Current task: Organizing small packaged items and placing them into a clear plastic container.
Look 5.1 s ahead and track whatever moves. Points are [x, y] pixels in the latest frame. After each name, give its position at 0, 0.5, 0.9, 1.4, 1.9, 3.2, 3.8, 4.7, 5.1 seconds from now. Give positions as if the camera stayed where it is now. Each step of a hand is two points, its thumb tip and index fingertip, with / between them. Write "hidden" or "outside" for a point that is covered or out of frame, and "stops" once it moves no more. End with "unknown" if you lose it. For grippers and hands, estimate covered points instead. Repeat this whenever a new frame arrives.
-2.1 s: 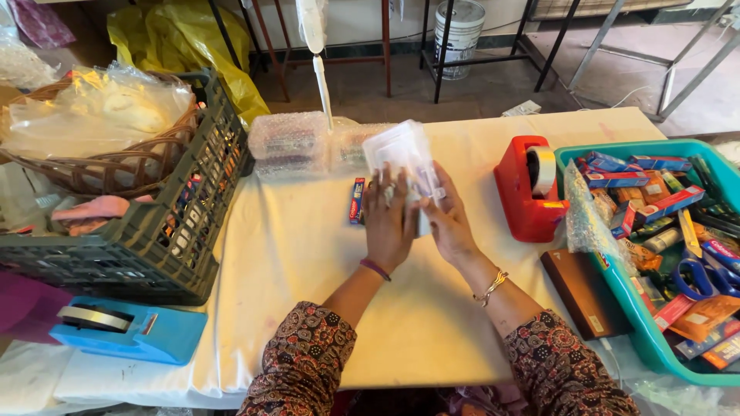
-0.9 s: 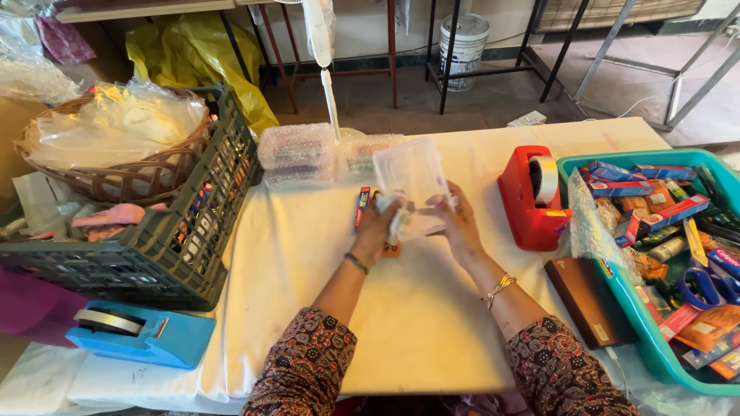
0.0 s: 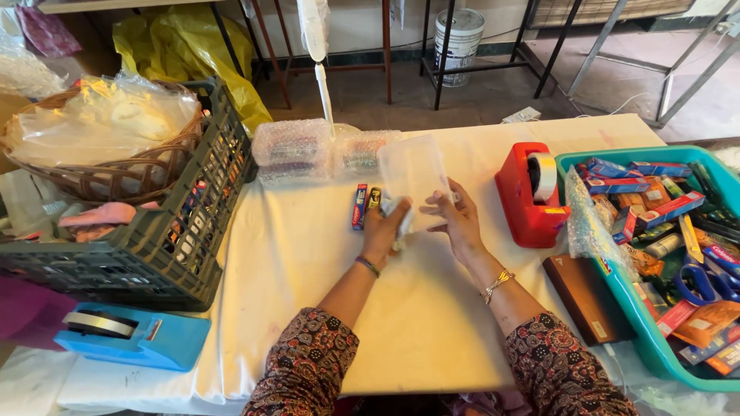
clear plastic container: [414, 185] [412, 190] [395, 201] [424, 179] [394, 201] [414, 194] [399, 200] [417, 193] [414, 190]
white wiping cloth: [398, 217] [396, 219] [370, 207] [409, 225] [377, 212] [375, 216] [358, 203] [383, 214] [377, 209]
left hand: [408, 201]/[409, 207] [402, 200]/[403, 205] [375, 191]/[378, 196] [418, 212]/[419, 217] [374, 194]/[377, 194] [381, 192]/[385, 204] [361, 185]/[372, 194] [389, 199]/[390, 200] [383, 193]/[383, 197]
right hand: [440, 193]/[442, 179] [435, 200]/[438, 183] [427, 204]/[425, 190] [445, 190]/[448, 180] [417, 210]/[418, 195] [441, 190]/[442, 177] [431, 195]/[431, 178] [447, 188]/[445, 174] [444, 186]/[447, 172]

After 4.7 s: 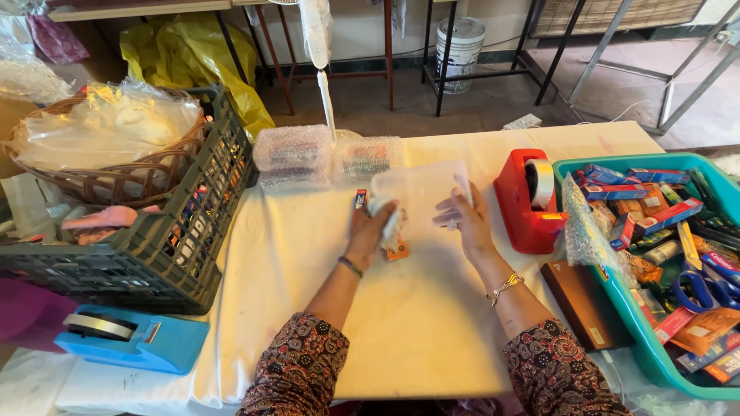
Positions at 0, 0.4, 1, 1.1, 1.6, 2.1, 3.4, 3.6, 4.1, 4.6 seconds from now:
clear plastic container: [421, 198] [419, 195] [436, 190] [435, 193] [401, 228] [420, 214] [449, 192] [449, 192] [429, 246] [421, 198]
white wiping cloth: [387, 218] [381, 214] [397, 220] [397, 223] [366, 205] [395, 217] [419, 227] [420, 228] [390, 227] [381, 210]
left hand: [394, 203]/[395, 204] [388, 197]/[387, 201] [403, 204]/[399, 203] [406, 206]/[402, 206] [375, 190]/[375, 187] [406, 203]/[403, 210] [427, 214]/[424, 218] [431, 216]/[429, 221] [402, 217]/[398, 210] [380, 191]/[380, 189]
right hand: [452, 193]/[449, 179] [448, 190]/[451, 177] [450, 192]/[463, 179] [441, 198]/[456, 186] [410, 224]/[414, 193] [435, 204]/[437, 194] [455, 191]/[461, 174] [461, 189]/[465, 178] [427, 233]/[420, 208] [438, 203]/[461, 170]

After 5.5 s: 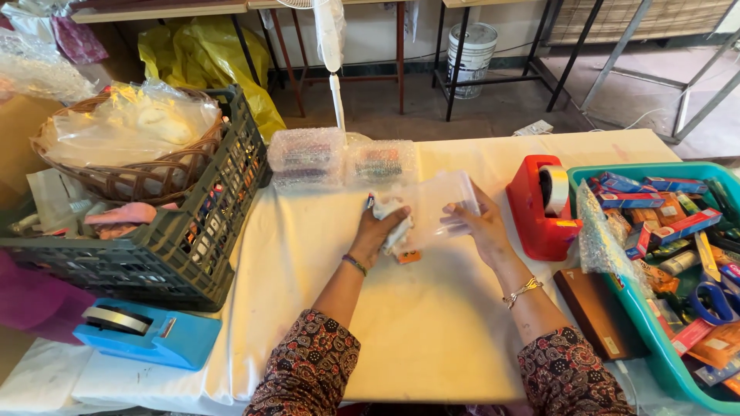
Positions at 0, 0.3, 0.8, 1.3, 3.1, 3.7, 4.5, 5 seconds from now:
clear plastic container: [436, 208] [430, 239] [413, 229] [437, 212] [439, 214] [420, 195] [397, 207] [393, 208]
white wiping cloth: [394, 224] [395, 236] [386, 213] [412, 226] [414, 224] [399, 215] [361, 198] [348, 202]
left hand: [408, 211]/[401, 204] [412, 239]/[410, 226] [400, 204]/[389, 187] [429, 220]/[416, 199] [428, 217]/[420, 213] [415, 206]/[407, 198] [370, 189]/[352, 179] [349, 186]/[353, 188]
right hand: [454, 205]/[463, 175] [452, 213]/[447, 189] [422, 224]/[438, 184] [448, 203]/[459, 174] unknown

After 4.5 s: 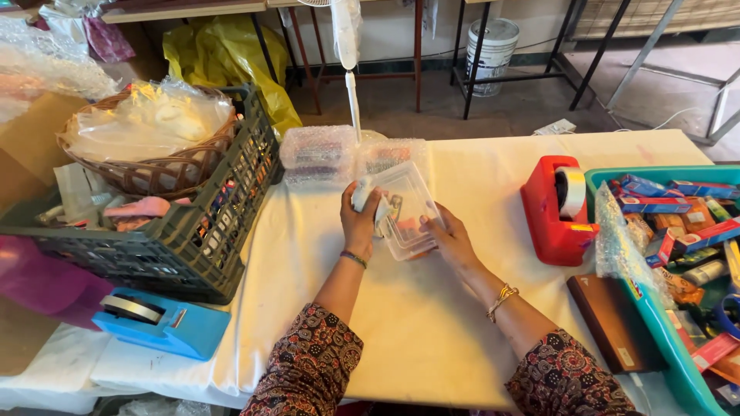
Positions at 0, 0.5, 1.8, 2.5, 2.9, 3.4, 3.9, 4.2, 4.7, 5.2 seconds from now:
clear plastic container: [405, 210] [401, 212] [435, 186] [434, 196] [445, 192] [440, 200] [439, 194] [398, 221] [439, 195] [403, 224]
white wiping cloth: [370, 201] [357, 204] [395, 215] [398, 218] [413, 227] [396, 216] [394, 216] [371, 201] [412, 224] [360, 197]
left hand: [378, 192]/[362, 182] [358, 188]/[362, 191] [383, 196]/[388, 195] [406, 202]/[400, 195] [425, 218]/[415, 202] [404, 204]/[397, 192] [394, 198]/[397, 201] [374, 189]/[366, 179] [433, 225]/[412, 195] [373, 189]/[361, 179]
right hand: [427, 218]/[427, 202] [425, 219]/[425, 203] [452, 204]/[464, 185] [462, 200]/[469, 178] [467, 197]/[472, 178] [463, 201]/[473, 182] [435, 214]/[455, 194] [412, 231]/[423, 196] [450, 203]/[467, 178] [419, 228]/[423, 196]

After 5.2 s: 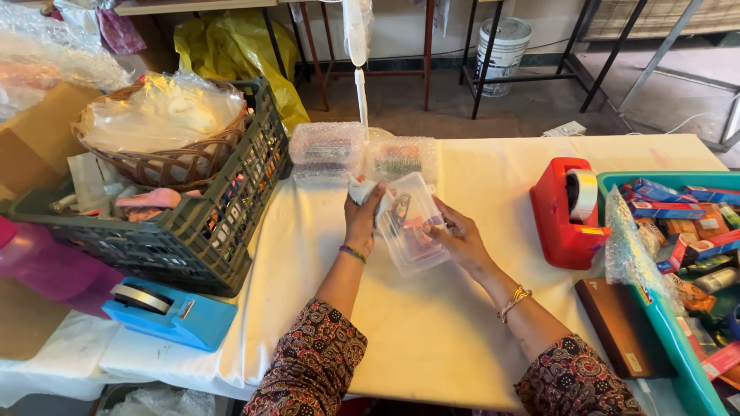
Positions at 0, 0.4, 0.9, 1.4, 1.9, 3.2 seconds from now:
clear plastic container: [412, 223] [455, 195] [416, 224] [430, 208] [435, 206] [416, 218]
white wiping cloth: [369, 195] [431, 228] [376, 198] [406, 216] [412, 219] [386, 200]
left hand: [382, 188]/[370, 178] [447, 227]/[440, 213] [389, 191]/[380, 181] [426, 210]/[416, 201] [431, 213]/[416, 200] [403, 198]/[395, 191]
right hand: [428, 227]/[433, 196] [465, 203]/[480, 181] [431, 227]/[435, 196] [450, 214]/[460, 186] [452, 212]/[462, 185] [437, 221]/[444, 193]

